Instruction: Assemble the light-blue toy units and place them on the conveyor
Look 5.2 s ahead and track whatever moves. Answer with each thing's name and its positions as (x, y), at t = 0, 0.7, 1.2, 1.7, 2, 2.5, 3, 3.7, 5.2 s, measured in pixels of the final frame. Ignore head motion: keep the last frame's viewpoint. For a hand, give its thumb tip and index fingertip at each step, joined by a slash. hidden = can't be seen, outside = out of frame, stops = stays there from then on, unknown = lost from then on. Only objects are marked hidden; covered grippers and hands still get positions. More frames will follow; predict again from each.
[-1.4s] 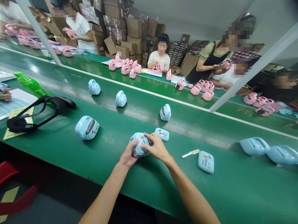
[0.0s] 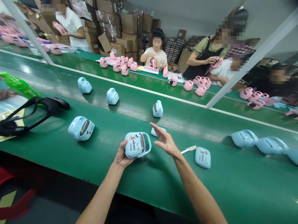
light-blue toy unit with printed cover: (137, 145) (137, 148) (137, 149) (135, 138) (138, 138) (137, 140) (137, 137) (159, 121) (172, 113)
plain light-blue toy unit: (244, 139) (244, 139) (244, 139) (244, 139) (244, 139) (244, 139) (244, 139) (244, 139) (177, 143)
left hand: (130, 139)/(137, 136) (138, 144)/(136, 136) (141, 144)/(138, 137) (134, 141)/(128, 132) (127, 134)/(129, 131) (126, 131)/(135, 134) (126, 125)/(133, 129) (122, 128)/(125, 126) (157, 158)/(158, 140)
right hand: (152, 146)/(150, 125) (140, 167)/(136, 137) (139, 167)/(136, 138) (149, 139)/(148, 130) (137, 148)/(146, 128) (148, 133)/(139, 133) (142, 130)/(140, 130) (163, 120)/(164, 121) (177, 138)/(177, 129)

